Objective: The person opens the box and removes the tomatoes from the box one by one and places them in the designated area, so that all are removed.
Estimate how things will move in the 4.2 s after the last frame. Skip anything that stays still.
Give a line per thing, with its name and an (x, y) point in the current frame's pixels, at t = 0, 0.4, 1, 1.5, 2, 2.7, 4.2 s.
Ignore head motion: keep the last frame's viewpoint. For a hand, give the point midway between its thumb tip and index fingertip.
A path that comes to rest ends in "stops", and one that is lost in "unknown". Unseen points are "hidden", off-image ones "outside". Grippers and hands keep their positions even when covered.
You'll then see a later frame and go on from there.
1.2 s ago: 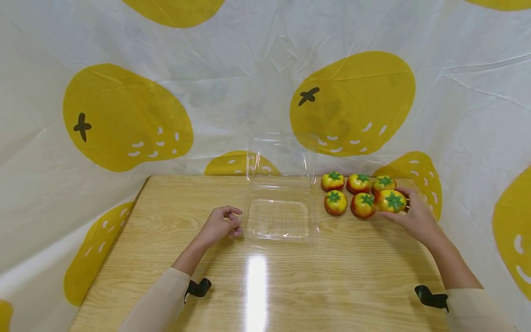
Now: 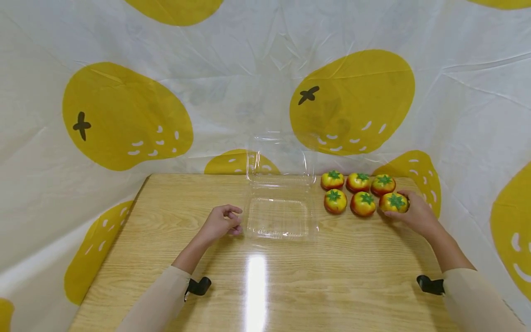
left hand: (246, 218) (246, 218) (246, 217) (246, 218) (246, 218) (247, 219) (234, 205)
right hand: (398, 202) (399, 202) (398, 203) (398, 204) (398, 204) (400, 203) (384, 190)

